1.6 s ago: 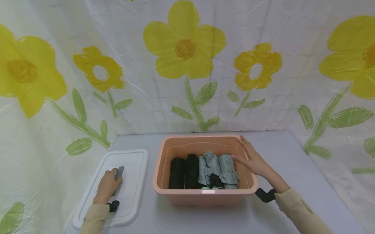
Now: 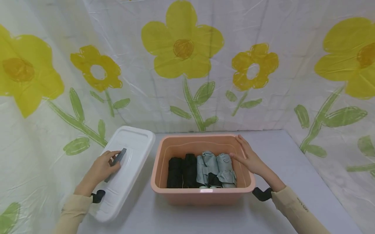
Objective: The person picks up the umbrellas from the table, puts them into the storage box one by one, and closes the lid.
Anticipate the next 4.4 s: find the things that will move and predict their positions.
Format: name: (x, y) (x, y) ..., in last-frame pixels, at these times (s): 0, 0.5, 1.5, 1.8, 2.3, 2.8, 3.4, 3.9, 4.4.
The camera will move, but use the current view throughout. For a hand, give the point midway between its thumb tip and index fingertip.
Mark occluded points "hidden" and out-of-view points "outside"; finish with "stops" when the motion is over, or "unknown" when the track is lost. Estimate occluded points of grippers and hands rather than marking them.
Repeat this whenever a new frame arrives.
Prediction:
white storage box lid with gray handle: (117, 168) (121, 164) (142, 161) (149, 161) (161, 160) (173, 159) (184, 158) (195, 158) (202, 157)
left hand: (116, 157) (122, 155) (144, 155) (152, 155) (165, 154) (176, 155) (186, 155) (197, 156) (205, 155)

